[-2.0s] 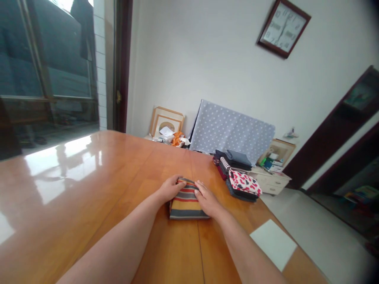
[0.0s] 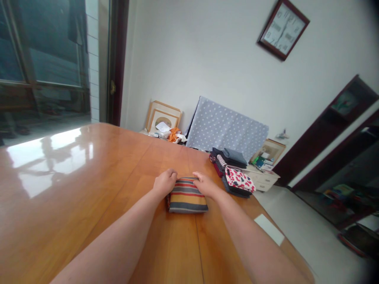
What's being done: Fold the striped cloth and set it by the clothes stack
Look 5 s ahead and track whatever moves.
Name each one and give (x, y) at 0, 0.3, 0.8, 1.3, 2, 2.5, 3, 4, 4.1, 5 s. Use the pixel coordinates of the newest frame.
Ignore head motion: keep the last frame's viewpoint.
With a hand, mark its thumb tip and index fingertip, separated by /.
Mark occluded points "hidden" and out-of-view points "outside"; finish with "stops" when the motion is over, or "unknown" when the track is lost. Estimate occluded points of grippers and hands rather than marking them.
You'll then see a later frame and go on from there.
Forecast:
striped cloth: (187, 196) (186, 197) (189, 187) (197, 184) (191, 184) (194, 181) (209, 174) stops
left hand: (174, 175)/(178, 176) (175, 175)/(178, 176) (175, 168)/(174, 169) (192, 188)/(193, 178) (191, 191)/(192, 179) (188, 183)/(187, 177) (188, 186)/(185, 179) (188, 187)/(185, 183) stops
right hand: (195, 183)/(191, 175) (193, 189)/(189, 186) (201, 187)/(203, 187) (211, 174)/(209, 173) (197, 187)/(197, 176) (199, 193)/(196, 182) (212, 183)/(211, 174) (209, 164)/(213, 162) (209, 165)/(213, 164) (208, 169)/(212, 169)

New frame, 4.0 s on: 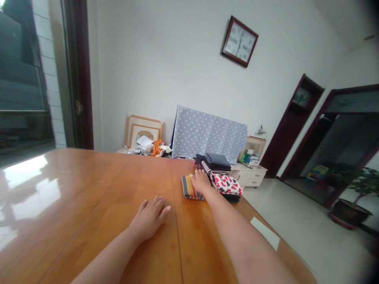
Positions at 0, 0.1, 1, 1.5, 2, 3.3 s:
right hand: (192, 175)/(196, 171) (193, 176)/(197, 174) (192, 180)/(198, 179) (190, 199)/(195, 191) (188, 241)/(193, 222) (203, 266)/(197, 255)

